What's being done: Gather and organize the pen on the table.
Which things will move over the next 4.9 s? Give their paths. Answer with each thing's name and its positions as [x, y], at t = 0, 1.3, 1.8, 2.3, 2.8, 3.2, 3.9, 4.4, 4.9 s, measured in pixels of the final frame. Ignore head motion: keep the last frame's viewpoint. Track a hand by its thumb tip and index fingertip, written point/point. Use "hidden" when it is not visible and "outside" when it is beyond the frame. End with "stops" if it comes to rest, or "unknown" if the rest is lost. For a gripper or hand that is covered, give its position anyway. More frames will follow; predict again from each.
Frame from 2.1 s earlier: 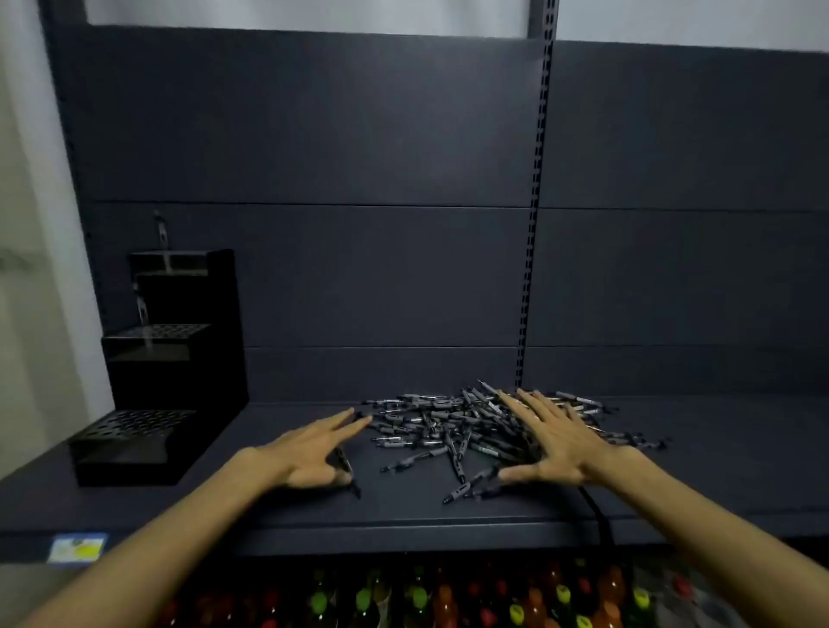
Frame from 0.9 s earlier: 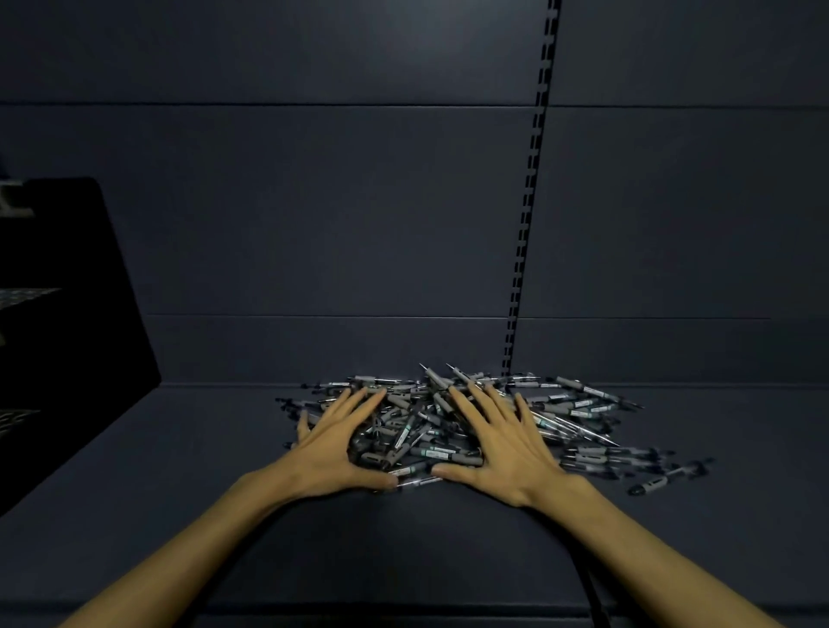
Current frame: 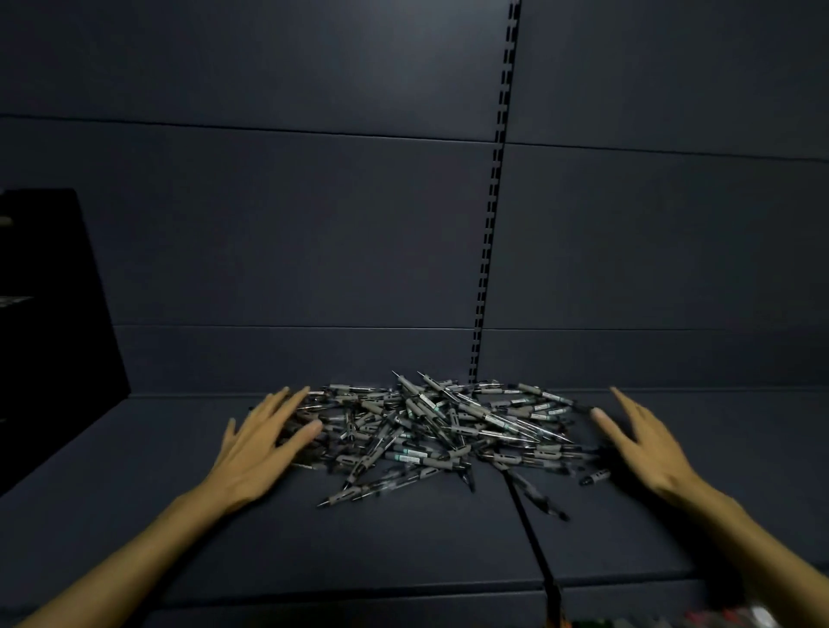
pile of grey pens: [434, 431] [411, 432] [419, 434] [414, 434] [416, 438] [410, 439] [402, 434] [403, 428] [404, 427]
left hand: [315, 425]/[309, 386] [343, 405]/[293, 390] [301, 393]/[270, 383] [301, 385]/[282, 382] [320, 376]/[294, 379] [311, 369]/[290, 378] [365, 518]/[359, 412] [390, 453]/[391, 393] [392, 448]/[393, 399]
right hand: [594, 410]/[613, 390] [496, 390]/[535, 400] [564, 388]/[570, 386] [528, 382]/[522, 393] [489, 393]/[498, 384] [500, 376]/[520, 371] [416, 519]/[420, 410] [395, 449]/[421, 392] [404, 455]/[422, 397]

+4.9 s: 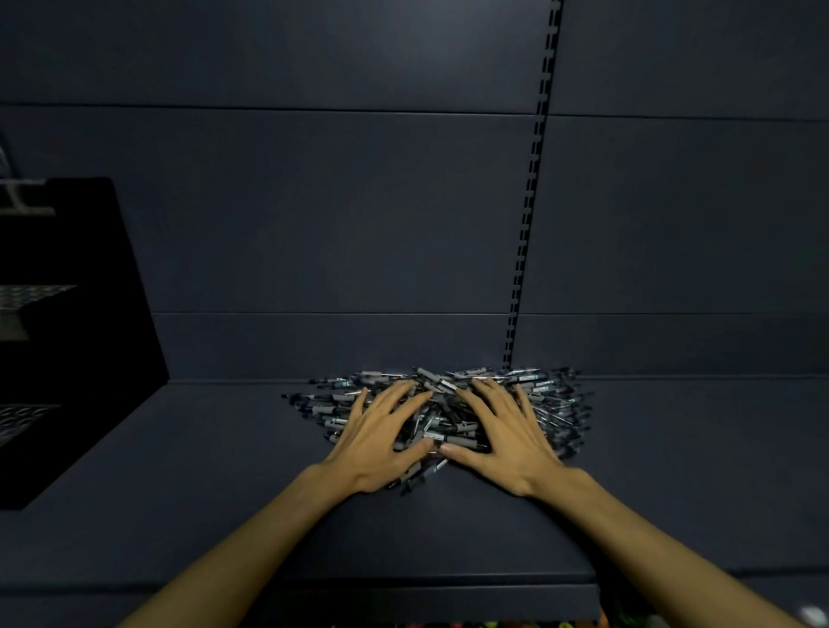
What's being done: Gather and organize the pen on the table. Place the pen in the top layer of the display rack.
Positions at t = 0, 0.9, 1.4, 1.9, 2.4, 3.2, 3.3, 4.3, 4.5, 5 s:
small bunch of grey pens: hidden hidden hidden hidden hidden [569, 450] [566, 444] [569, 396] [550, 384] [537, 378]
left hand: [431, 435]/[429, 386] [488, 416]/[483, 392] [543, 475]/[485, 442] [552, 467]/[514, 447] [554, 461]/[519, 443] [569, 469]/[541, 453] [555, 456]/[542, 440] [584, 412]/[574, 411] [561, 395]/[564, 394] [565, 386]/[557, 400]
right hand: [444, 443]/[458, 384] [560, 389]/[557, 368] [604, 409]/[597, 395] [598, 421]/[592, 406] [603, 425]/[595, 413] [616, 407]/[588, 405] [614, 403]/[589, 398] [618, 316]/[590, 307] [567, 299]/[536, 313] [539, 290]/[529, 321]

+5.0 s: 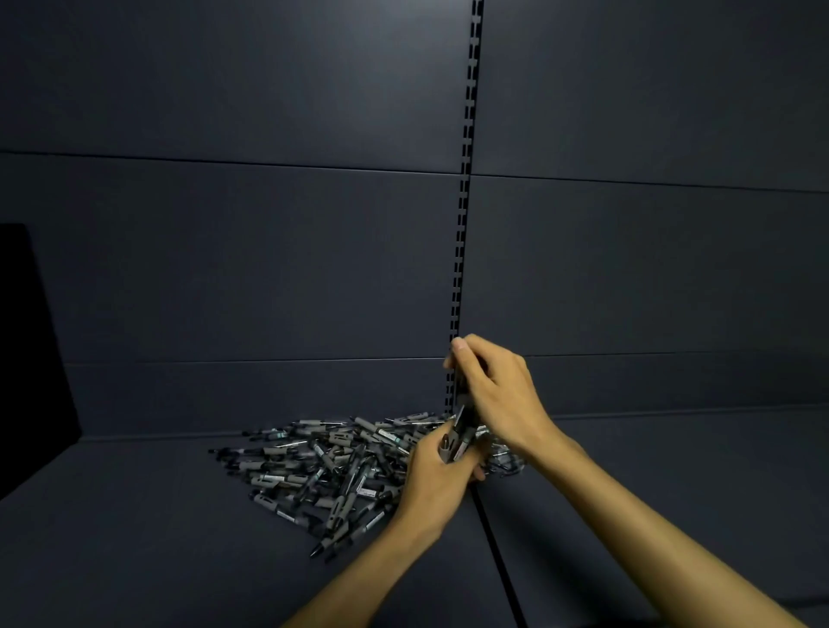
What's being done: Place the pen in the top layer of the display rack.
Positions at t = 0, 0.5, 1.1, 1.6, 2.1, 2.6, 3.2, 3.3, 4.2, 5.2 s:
small bunch of grey pens: [460, 427] [445, 454] [450, 463] [430, 434] [199, 404] [48, 416] outside outside outside outside
left hand: [490, 434]/[482, 448] [472, 467]/[470, 477] [472, 483]/[474, 498] [448, 454]/[442, 467] [230, 437]/[228, 436] [77, 445]/[42, 461] outside outside outside outside
right hand: [457, 340]/[450, 371] [436, 381]/[431, 433] [446, 401]/[455, 436] [426, 381]/[422, 382] [203, 409]/[204, 426] [51, 409]/[67, 420] outside outside outside outside

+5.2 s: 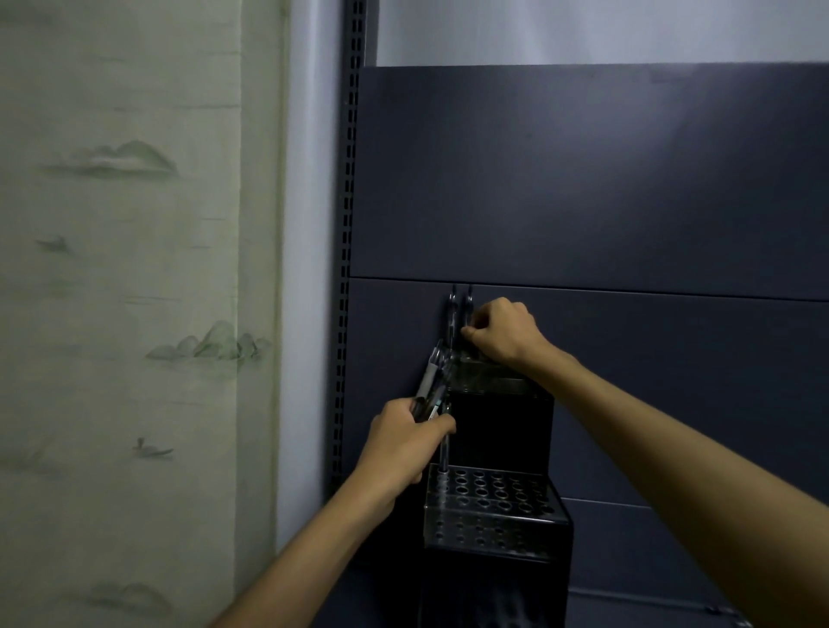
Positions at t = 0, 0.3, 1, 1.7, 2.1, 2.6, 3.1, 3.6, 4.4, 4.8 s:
small bunch of grey pens: [429, 391] [425, 382] [447, 366] [434, 373] [418, 372] [423, 375] [418, 369] [429, 364] [438, 351] [408, 353]
grey gel pen: hidden hidden [484, 343] [498, 294] [489, 309] [482, 323] stops
grey gel pen: hidden hidden hidden hidden hidden hidden hidden [449, 362] [482, 303] [510, 286]
left hand: [452, 422]/[433, 427] [445, 412]/[427, 419] [460, 397]/[459, 408] [459, 411]/[434, 417] [441, 408]/[419, 412] [442, 410]/[426, 415] [440, 408]/[420, 412] [463, 407]/[445, 408] [465, 373]/[446, 396] [436, 382]/[409, 398]
right hand: [467, 327]/[477, 342] [482, 313]/[481, 333] [448, 372]/[468, 364] [489, 296]/[499, 297] [479, 316]/[491, 321] [472, 336]/[486, 339] [485, 322]/[484, 325] [441, 374]/[442, 381] [476, 302]/[480, 306] [505, 288]/[513, 283]

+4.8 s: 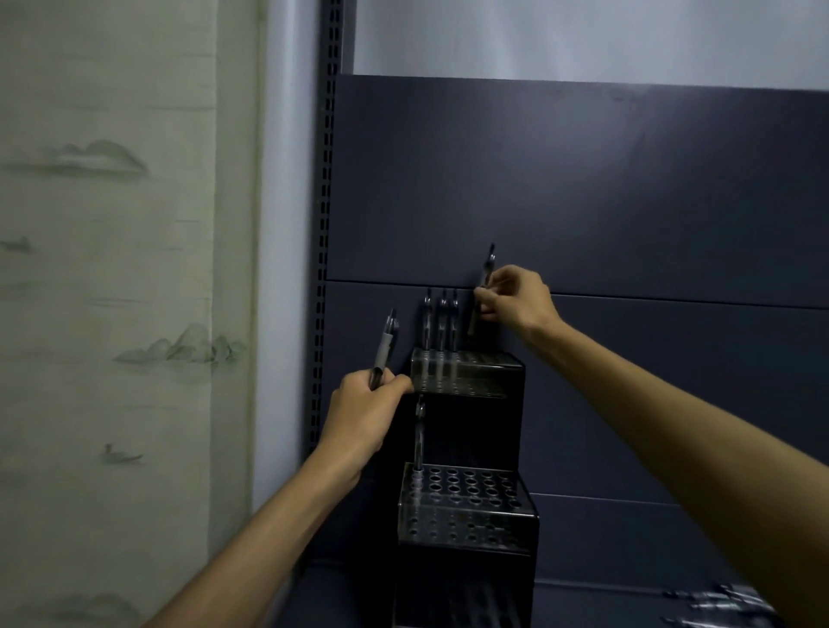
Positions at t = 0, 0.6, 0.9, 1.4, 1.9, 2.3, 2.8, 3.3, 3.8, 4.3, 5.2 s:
small bunch of grey pens: [383, 355] [388, 360] [393, 363] [401, 361] [420, 351] hidden hidden hidden hidden hidden hidden
grey gel pen: [482, 290] [470, 326] stops
grey gel pen: hidden hidden hidden hidden hidden [503, 278] [495, 304] [487, 328] stops
grey gel pen: hidden hidden hidden hidden hidden [409, 349] [394, 351] [402, 355] [408, 359] [419, 377] [522, 279]
left hand: [411, 382]/[384, 398] [411, 387]/[386, 402] [417, 394]/[389, 404] [427, 388]/[401, 400] [448, 382]/[440, 395] [434, 379]/[410, 393] [419, 377]/[393, 390] [428, 382]/[406, 398] [430, 387]/[409, 402] [431, 404]/[424, 414] [417, 391]/[409, 395]
right hand: [478, 291]/[486, 287] [467, 336]/[476, 342] [468, 339]/[479, 344] [457, 321]/[447, 318] [424, 371]/[427, 372] [501, 278]/[506, 279] [495, 304]/[499, 304] [485, 337]/[493, 345] [504, 315]/[505, 304] [423, 383]/[411, 379] [513, 281]/[522, 293]

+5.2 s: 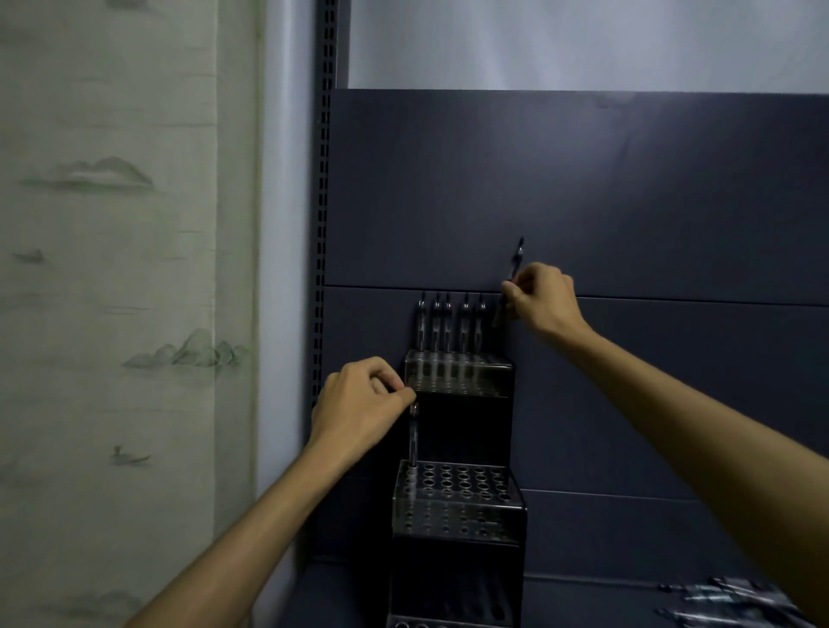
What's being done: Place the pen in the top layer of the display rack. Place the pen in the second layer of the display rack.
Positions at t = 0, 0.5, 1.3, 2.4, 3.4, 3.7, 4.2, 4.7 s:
grey gel pen: [510, 281] [496, 313] [493, 331] stops
left hand: [409, 390]/[402, 393] [406, 395]/[399, 399] [414, 405]/[405, 411] [793, 539]/[785, 526] outside outside outside outside
right hand: [502, 283]/[511, 295] [493, 315]/[500, 325] [487, 337]/[501, 347] [806, 501]/[799, 499] outside outside outside outside

